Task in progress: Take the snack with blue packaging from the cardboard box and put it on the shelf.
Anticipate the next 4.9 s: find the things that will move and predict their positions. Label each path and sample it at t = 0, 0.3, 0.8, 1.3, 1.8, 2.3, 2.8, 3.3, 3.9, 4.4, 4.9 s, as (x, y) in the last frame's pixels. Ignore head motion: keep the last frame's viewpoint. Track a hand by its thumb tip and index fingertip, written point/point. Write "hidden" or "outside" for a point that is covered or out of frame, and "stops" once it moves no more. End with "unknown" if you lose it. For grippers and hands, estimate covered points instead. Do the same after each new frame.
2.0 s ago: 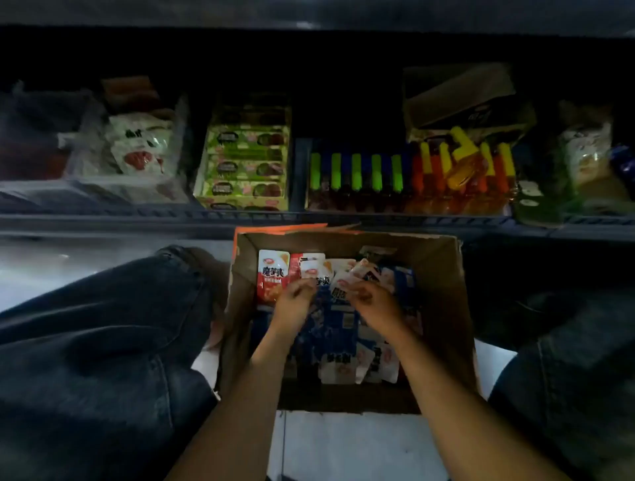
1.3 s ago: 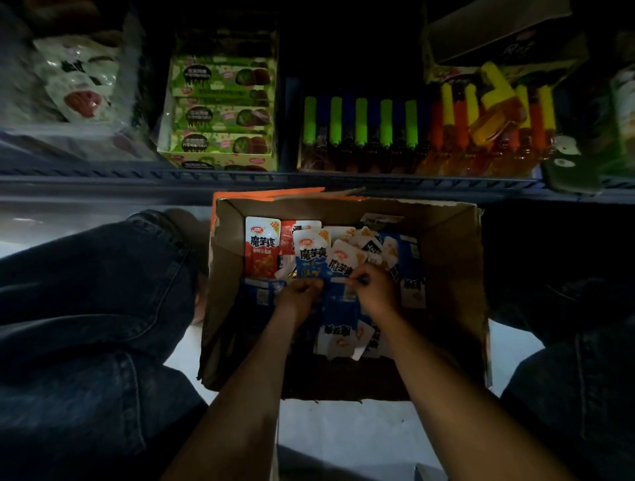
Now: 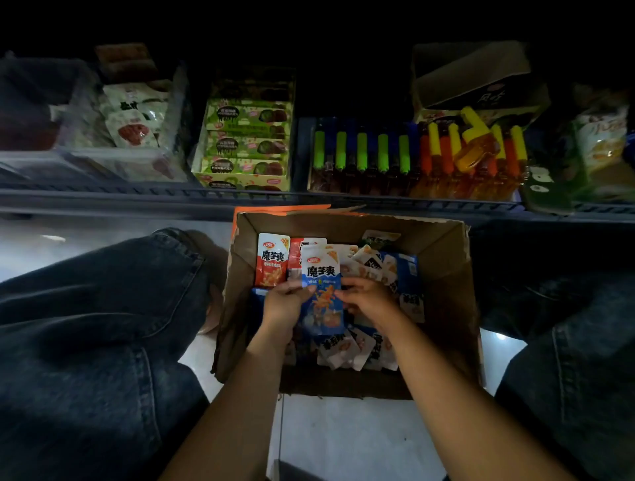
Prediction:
stack of blue snack packets: (321, 290) (306, 280) (296, 276) (317, 287) (328, 295) (282, 298) (288, 294) (310, 277) (340, 175) (406, 163) outside
left hand: (314, 288)/(309, 283) (297, 278)/(295, 279) (289, 273)/(286, 272) (320, 272)/(317, 279) (331, 293)/(323, 280) (278, 295)/(275, 293) (286, 291)/(281, 290) (309, 276)/(310, 267) (322, 172)/(336, 155) (379, 132)/(385, 118) outside
right hand: (335, 292)/(334, 280) (360, 271)/(363, 258) (355, 257)/(358, 258) (366, 248)/(369, 245) (342, 255)/(344, 266) (328, 311)/(335, 306) (335, 306)/(339, 307) (365, 267)/(360, 260) (458, 122)/(468, 158) (437, 114)/(446, 136) unknown

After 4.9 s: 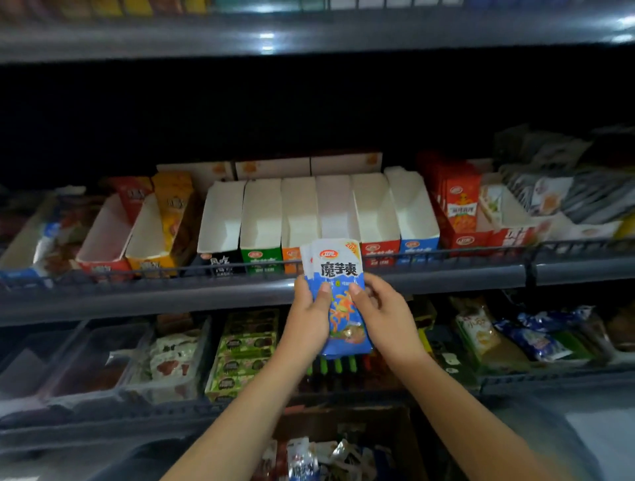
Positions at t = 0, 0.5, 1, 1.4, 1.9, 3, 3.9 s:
stack of blue snack packets: (339, 296) (389, 193) (410, 159) (407, 179) (403, 198) stops
left hand: (324, 281)/(324, 271) (384, 179)/(382, 177) (401, 159)/(394, 147) (399, 176)/(393, 168) (388, 179)/(389, 155) (397, 214)/(389, 200) (297, 474)/(302, 470)
right hand: (350, 285)/(345, 276) (400, 181)/(403, 173) (423, 166)/(424, 149) (416, 179)/(420, 170) (419, 184)/(418, 184) (419, 224)/(419, 207) (339, 477)/(338, 472)

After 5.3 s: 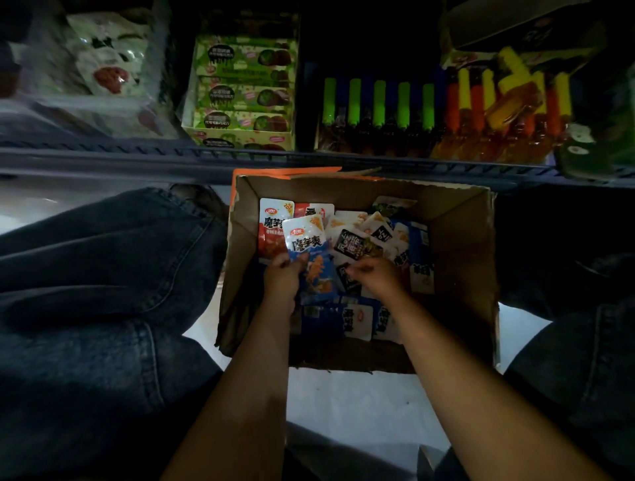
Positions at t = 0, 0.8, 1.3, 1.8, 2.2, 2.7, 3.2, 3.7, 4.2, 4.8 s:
stack of blue snack packets: (311, 259) (298, 272) (303, 255) (338, 156) (365, 116) (337, 97) (352, 90) (390, 81) (404, 40) (411, 64)
left hand: (308, 254)/(306, 257) (293, 267)/(290, 266) (300, 248)/(297, 251) (328, 141)/(312, 97) (348, 93)/outside (341, 64)/(332, 45) outside/(375, 20) (408, 10)/(423, 43) (389, 46)/(378, 28) outside
right hand: (346, 269)/(347, 268) (363, 309)/(362, 303) (368, 274)/(370, 265) (463, 162)/(453, 146) (527, 88)/(507, 71) outside outside (511, 55)/(484, 71) (493, 58)/outside (535, 27)/(538, 1)

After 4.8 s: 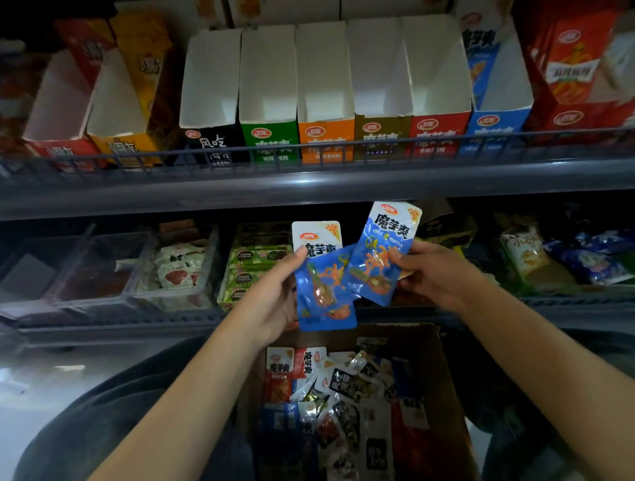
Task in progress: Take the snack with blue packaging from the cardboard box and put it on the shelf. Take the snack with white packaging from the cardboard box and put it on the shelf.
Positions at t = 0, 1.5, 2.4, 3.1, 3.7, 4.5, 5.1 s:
stack of blue snack packets: (332, 276) (371, 234) outside (480, 60) (480, 67) (479, 61) (479, 61)
left hand: (311, 255)/(327, 253) (364, 222)/(365, 205) outside (478, 20)/(473, 28) (484, 28)/outside (492, 38)/(483, 5) (350, 321)/(353, 311)
right hand: (384, 255)/(379, 249) (390, 230)/(390, 208) outside (506, 22)/(513, 23) (504, 32)/(495, 46) (510, 60)/(512, 48) (388, 325)/(390, 314)

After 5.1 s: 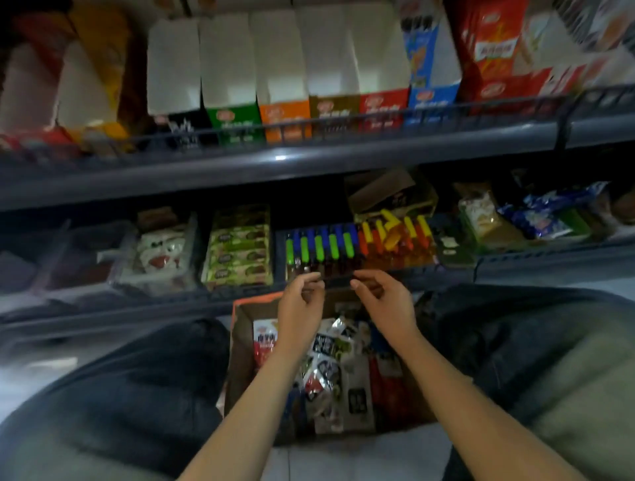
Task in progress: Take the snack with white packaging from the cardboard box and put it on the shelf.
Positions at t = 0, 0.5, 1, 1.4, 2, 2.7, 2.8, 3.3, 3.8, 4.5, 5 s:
stack of white seaweed snack packets: (329, 346) (329, 346) (329, 346) (320, 342) (313, 348) (296, 362) (295, 362) (306, 353) (303, 366) (300, 352) (326, 322)
left hand: (321, 280)/(323, 272) (306, 346)/(309, 343) (336, 363)/(342, 368) (312, 339)/(328, 349) (317, 357)/(304, 352) (291, 356)/(292, 358) (290, 356)/(291, 357) (298, 344)/(299, 343) (300, 364)/(296, 358) (297, 349)/(294, 342) (310, 315)/(315, 306)
right hand: (354, 281)/(356, 272) (340, 349)/(342, 345) (355, 365)/(359, 368) (340, 330)/(340, 337) (331, 352)/(332, 333) (337, 350)/(342, 336) (337, 342)/(337, 338) (325, 344)/(329, 341) (347, 356)/(350, 347) (340, 340)/(343, 336) (325, 273)/(333, 266)

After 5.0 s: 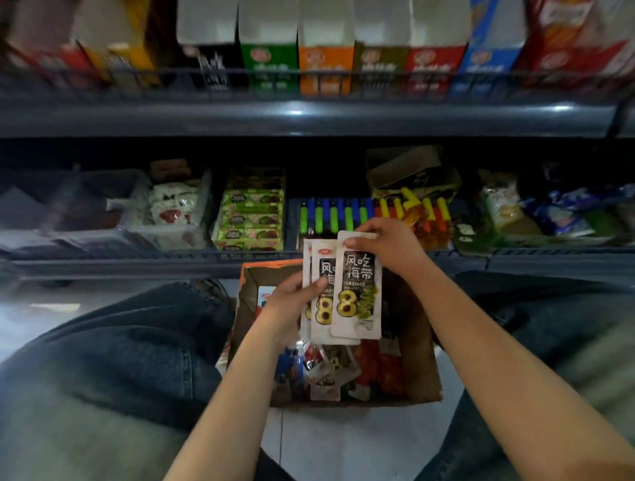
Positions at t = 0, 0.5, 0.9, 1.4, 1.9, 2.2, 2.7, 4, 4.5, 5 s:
stack of white seaweed snack packets: (339, 291) (341, 220) (386, 107) outside outside outside outside outside (228, 5) (230, 7)
left hand: (325, 281)/(329, 274) (338, 217)/(332, 197) (380, 62)/(386, 49) outside outside outside outside outside outside outside
right hand: (344, 241)/(353, 235) (366, 169)/(381, 147) (411, 79)/(404, 63) outside outside outside outside outside outside outside

